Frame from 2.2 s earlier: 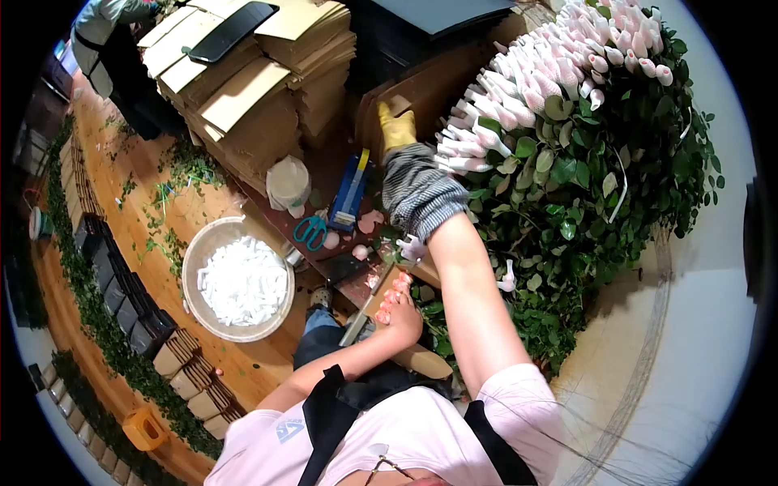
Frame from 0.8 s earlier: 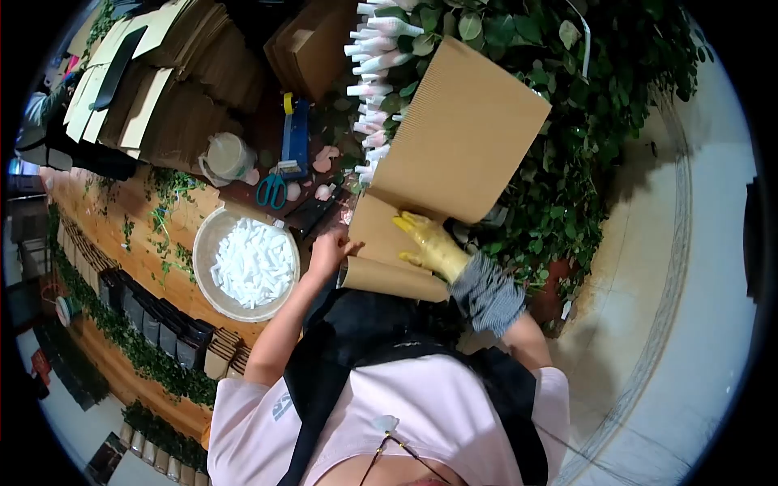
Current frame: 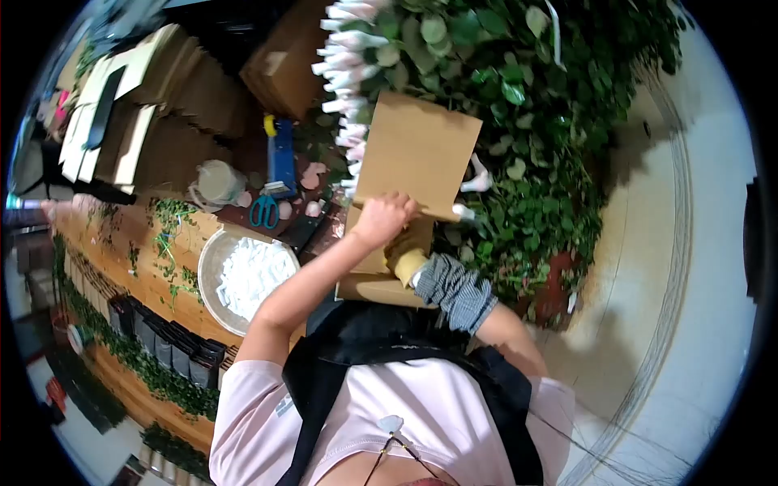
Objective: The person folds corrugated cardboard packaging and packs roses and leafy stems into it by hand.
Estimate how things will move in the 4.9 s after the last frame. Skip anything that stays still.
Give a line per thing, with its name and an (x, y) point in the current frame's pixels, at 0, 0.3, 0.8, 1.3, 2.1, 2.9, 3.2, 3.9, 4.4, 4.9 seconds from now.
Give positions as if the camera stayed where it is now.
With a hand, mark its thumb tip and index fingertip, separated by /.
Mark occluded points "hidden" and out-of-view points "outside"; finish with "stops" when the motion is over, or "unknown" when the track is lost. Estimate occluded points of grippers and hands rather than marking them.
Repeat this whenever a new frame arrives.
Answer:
small cardboard strip: (134, 146) (134, 146) (138, 130) (347, 253) (376, 232) (373, 238) (373, 239) (369, 237) stops
pink rose with leafy stem: hidden hidden hidden hidden (481, 180) (481, 180) (481, 180) (538, 147) (535, 156) (368, 263)
left hand: (411, 216)/(405, 205) (335, 180)/(336, 156) (146, 146)/(114, 146) (344, 244)/(347, 251) (381, 261)/(377, 251) (380, 262)/(379, 251) (386, 263)/(380, 254) (381, 264)/(376, 251) (379, 265)/(380, 244) (372, 271)/(377, 261)
right hand: (386, 247)/(379, 224) (383, 252)/(376, 221) (386, 260)/(377, 223) (390, 245)/(378, 227) (434, 251)/(441, 233) (450, 275)/(458, 266) (466, 257)/(475, 241) (583, 220)/(588, 214) (569, 248)/(591, 228) (437, 284)/(439, 272)

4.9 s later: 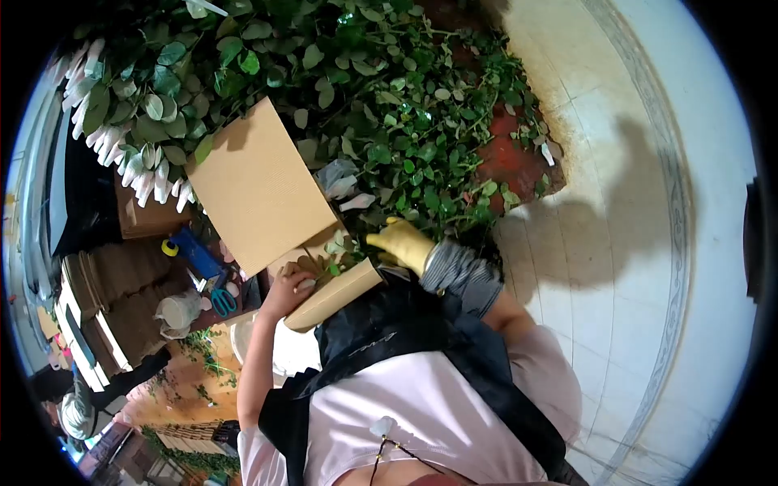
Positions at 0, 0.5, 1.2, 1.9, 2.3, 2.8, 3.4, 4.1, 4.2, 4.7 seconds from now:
pink rose with leafy stem: hidden (373, 190) (311, 173) (326, 143) (354, 75) (299, 272) hidden hidden hidden hidden
left hand: (312, 288)/(311, 276) (310, 284)/(304, 275) (311, 283)/(305, 273) (311, 283)/(304, 273) (311, 284)/(303, 275) (308, 283)/(305, 273) (309, 285)/(304, 267) (299, 287)/(297, 271) (300, 286)/(298, 272) (300, 280)/(291, 268)
right hand: (379, 253)/(373, 241) (463, 141)/(458, 137) (474, 110)/(481, 98) (436, 112)/(427, 93) (487, 69)/(485, 49) (404, 220)/(397, 220) (432, 150)/(427, 135) (382, 224)/(378, 225) (387, 228)/(388, 228) (354, 223)/(339, 195)

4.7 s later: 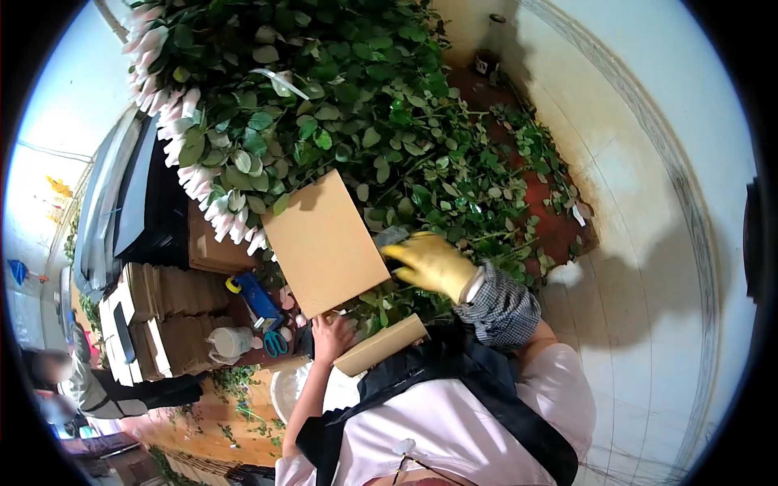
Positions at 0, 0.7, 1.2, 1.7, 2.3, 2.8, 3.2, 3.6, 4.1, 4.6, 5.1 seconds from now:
pink rose with leafy stem: hidden hidden (413, 241) (412, 244) (381, 227) (349, 313) (340, 317) hidden hidden hidden hidden
pink rose with leafy stem: hidden hidden hidden hidden hidden hidden hidden hidden (426, 199) (327, 319) (350, 303)
right hand: (404, 276)/(393, 252) (441, 232)/(436, 224) (458, 158)/(450, 149) (477, 208)/(478, 209) (515, 187)/(511, 177) (419, 281)/(420, 279) (424, 287)/(426, 285) (470, 224)/(467, 221) (540, 182)/(538, 172) (433, 287)/(427, 277) (435, 277)/(435, 267)

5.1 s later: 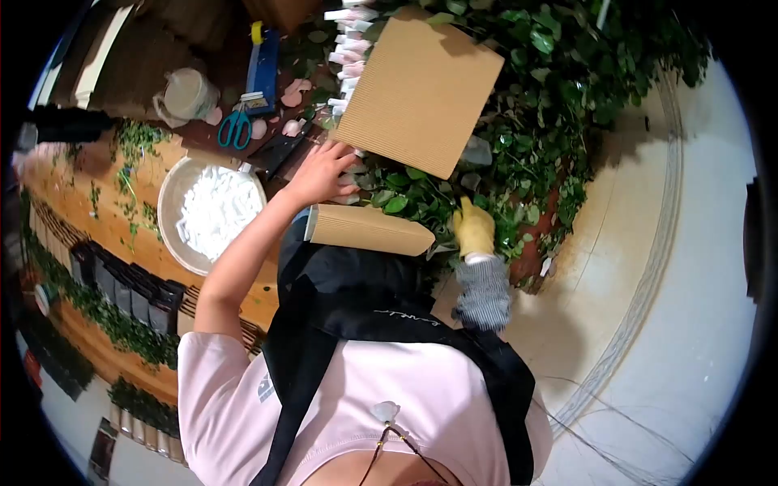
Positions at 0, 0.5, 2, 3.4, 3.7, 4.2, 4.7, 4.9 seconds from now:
large corrugated cardboard sheet: (411, 115) (408, 92) stops
pink rose with leafy stem: hidden hidden (347, 150) (370, 147) (366, 145) (349, 139) stops
bunch of white foam net sleeves: hidden hidden (273, 164) (281, 159) (197, 209) hidden hidden hidden
left hand: (353, 187)/(355, 162) (352, 188)/(354, 162) (290, 155)/(287, 162) (277, 163)/(272, 160) (208, 203)/(193, 197) (311, 175)/(314, 178) (339, 186)/(338, 179) (350, 192)/(354, 173)
right hand: (456, 210)/(461, 201) (386, 138)/(391, 116) (365, 177)/(371, 172) (383, 156)/(391, 147) (374, 160)/(383, 152) (359, 186)/(369, 179) (363, 186)/(361, 178) (366, 190)/(367, 182)

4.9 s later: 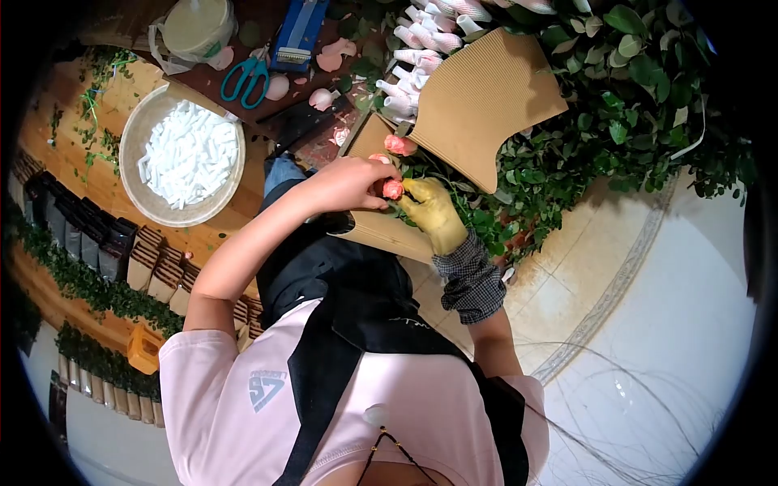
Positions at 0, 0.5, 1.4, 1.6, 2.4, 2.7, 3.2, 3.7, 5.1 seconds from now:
pink rose with leafy stem: (362, 195) (362, 195) (362, 195) (362, 195) (362, 195) (362, 195) (362, 195) (362, 195) (410, 211)
pink rose with leafy stem: (393, 188) (390, 186) (391, 184) (390, 183) (378, 185) (374, 186) (373, 188) (370, 182) hidden
left hand: (384, 202)/(391, 181) (384, 191)/(394, 179) (380, 190)/(392, 183) (375, 197)/(380, 190) (375, 198)/(379, 181) (373, 187)/(373, 175) (373, 177)/(371, 171) (341, 165)/(335, 164) (406, 228)/(416, 220)
right hand: (395, 198)/(396, 187) (393, 192)/(399, 194) (394, 194)/(392, 189) (395, 191)/(391, 189) (384, 197)/(390, 189) (384, 200)/(390, 193) (382, 198)/(389, 194) (390, 201)/(393, 187) (416, 224)/(415, 207)

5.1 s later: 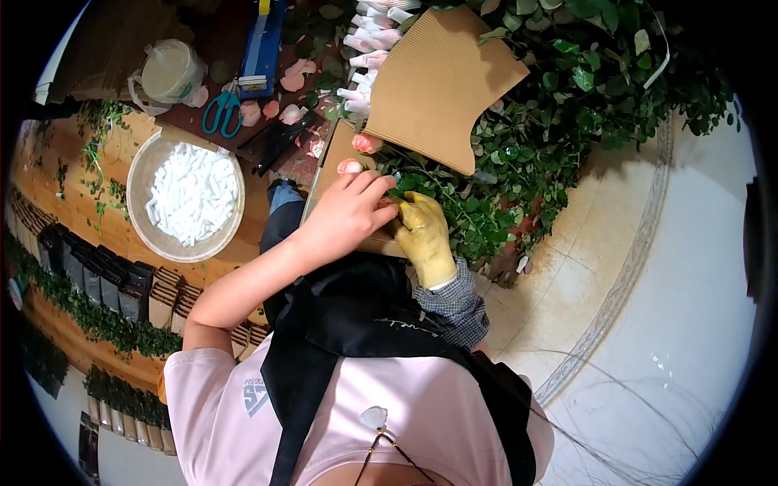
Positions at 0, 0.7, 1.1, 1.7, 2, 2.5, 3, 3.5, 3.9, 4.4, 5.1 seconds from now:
pink rose with leafy stem: (387, 204) (376, 209) (360, 204) (350, 199) (341, 199) hidden hidden hidden (333, 198) stops
pink rose with leafy stem: (367, 143) (367, 143) (367, 143) (367, 143) (367, 143) (367, 143) (367, 143) (351, 153) stops
left hand: (380, 219)/(388, 208) (356, 213)/(354, 209) (298, 162)/(295, 143) (354, 194)/(340, 198) (380, 221)/(359, 226) (380, 214)/(357, 209) (376, 215)/(356, 200) (371, 206)/(357, 191) (322, 155)/(328, 154) (364, 186)/(356, 165) (373, 182)/(362, 168)
right hand: (398, 217)/(394, 201) (387, 217)/(390, 201) (375, 218)/(375, 200) (363, 202)/(365, 201) (350, 190)/(361, 188) (358, 198)/(357, 190) (361, 177)/(366, 172) (362, 169)/(371, 158) (364, 173)/(370, 155) (380, 168)/(374, 154) (386, 161)/(379, 139)

